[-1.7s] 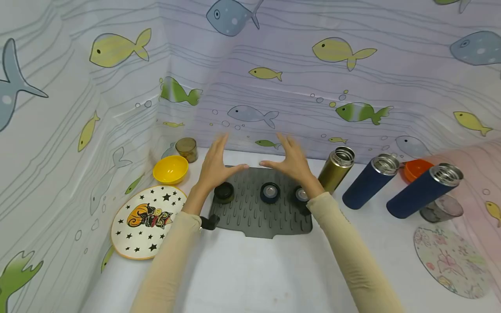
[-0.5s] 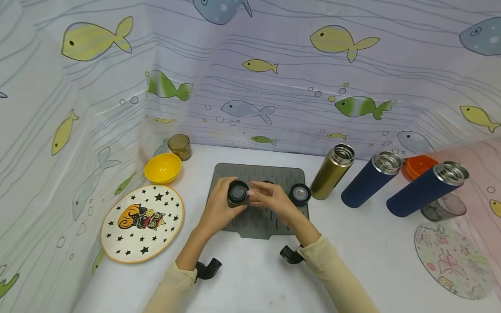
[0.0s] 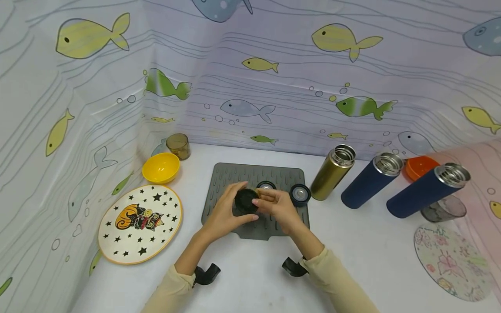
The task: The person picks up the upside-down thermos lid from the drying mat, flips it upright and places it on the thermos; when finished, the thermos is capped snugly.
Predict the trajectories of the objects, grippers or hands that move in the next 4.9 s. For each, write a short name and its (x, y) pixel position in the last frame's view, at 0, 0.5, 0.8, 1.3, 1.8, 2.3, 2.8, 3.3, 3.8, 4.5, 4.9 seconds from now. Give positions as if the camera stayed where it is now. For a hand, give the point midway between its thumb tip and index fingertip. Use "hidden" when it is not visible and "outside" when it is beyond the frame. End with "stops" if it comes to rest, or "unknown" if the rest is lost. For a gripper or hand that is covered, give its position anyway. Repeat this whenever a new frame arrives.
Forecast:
gold thermos lid: (247, 201) (251, 195) (251, 200) (265, 196) (304, 145) (341, 147) (352, 168) stops
gold thermos: (333, 173) (333, 173) (333, 173) (333, 173) (333, 173) (335, 182) (335, 190) stops
left hand: (248, 200) (243, 195) (253, 204) (266, 198) (304, 146) (341, 147) (351, 170) (349, 165) (350, 168) stops
right hand: (249, 196) (254, 197) (253, 211) (272, 202) (336, 164) (331, 168) (332, 181) stops

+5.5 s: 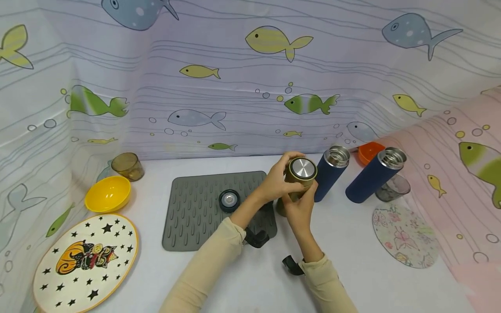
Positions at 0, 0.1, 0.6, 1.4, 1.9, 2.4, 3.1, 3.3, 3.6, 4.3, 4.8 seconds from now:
gold thermos lid: (301, 171) (302, 171) (301, 172) (301, 171) (296, 140) stops
blue lid with dark top: (229, 201) (229, 201) (229, 201) (229, 201) (229, 201) (226, 201) (236, 216) (237, 218) (247, 210) (243, 224) (259, 202)
gold thermos: (292, 192) (293, 192) (292, 193) (292, 192) (288, 164) stops
left hand: (300, 167) (301, 166) (304, 169) (298, 169) (226, 193) (223, 202) (237, 218) (238, 220) (233, 211) (247, 226) (263, 205)
right hand: (290, 183) (289, 183) (288, 184) (289, 181) (284, 152) (287, 162) (241, 210) (241, 215) (246, 213) (246, 232) (277, 207)

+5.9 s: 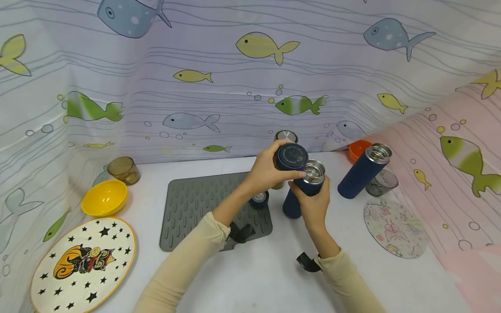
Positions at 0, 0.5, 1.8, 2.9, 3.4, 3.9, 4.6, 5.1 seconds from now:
blue lid with dark top: (290, 157) (302, 175) (303, 182) (305, 182) (302, 182) stops
blue thermos: (302, 190) (293, 202) (292, 206) stops
left hand: (294, 158) (305, 176) (304, 183) (307, 181) (303, 185) (305, 179) (302, 178) (299, 180)
right hand: (299, 176) (289, 190) (290, 193) (291, 192) (288, 194) stops

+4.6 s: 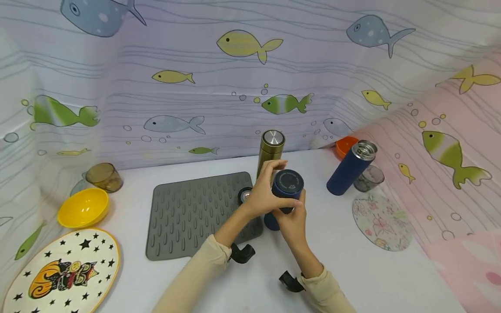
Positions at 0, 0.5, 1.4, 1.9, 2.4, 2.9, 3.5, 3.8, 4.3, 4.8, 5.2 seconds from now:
blue lid with dark top: (288, 184) (287, 185) (286, 186) (287, 186) (285, 183) (306, 141) (311, 140) stops
blue lid with silver top: (245, 196) (245, 196) (245, 196) (245, 196) (245, 196) (245, 196) (243, 196) (241, 198) (243, 217) (260, 203) (256, 208)
blue thermos: (279, 208) (277, 208) (276, 207) (278, 208) (275, 209) (297, 164) (302, 161) stops
left hand: (290, 179) (287, 181) (290, 184) (289, 188) (285, 185) (237, 196) (246, 199) (245, 202) (250, 219) (244, 205) (250, 210)
right hand: (274, 194) (275, 194) (274, 194) (274, 195) (273, 190) (297, 149) (302, 166) (270, 193) (247, 219) (259, 209) (261, 212)

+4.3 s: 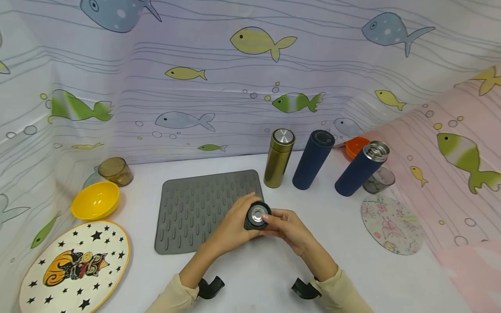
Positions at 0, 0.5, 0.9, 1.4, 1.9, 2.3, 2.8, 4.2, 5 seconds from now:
blue lid with silver top: (258, 216) (276, 203) (275, 209) (276, 213) (300, 186) (315, 171) (309, 167) (328, 178) (326, 178)
blue thermos: (361, 169) (361, 169) (361, 169) (361, 169) (361, 169) (363, 168) (352, 179) (305, 205) (305, 205)
left hand: (258, 217) (253, 204) (259, 208) (272, 215) (290, 191) (304, 172) (301, 165) (317, 184) (317, 181)
right hand: (256, 217) (268, 207) (271, 211) (273, 217) (338, 177) (369, 158) (351, 166) (301, 194) (299, 195)

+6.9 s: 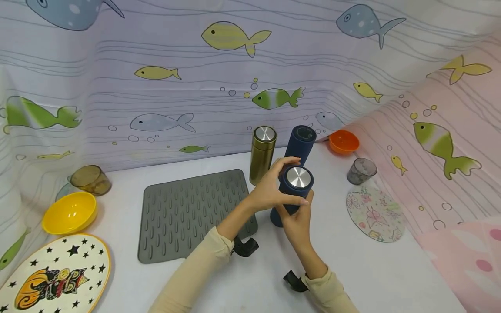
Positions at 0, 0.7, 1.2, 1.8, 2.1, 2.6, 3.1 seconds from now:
blue lid with silver top: (297, 181) (296, 181) (296, 184) (290, 185) (295, 184) (290, 189) (294, 189)
left hand: (298, 179) (297, 182) (296, 180) (295, 186) (291, 181) (295, 190) (299, 189)

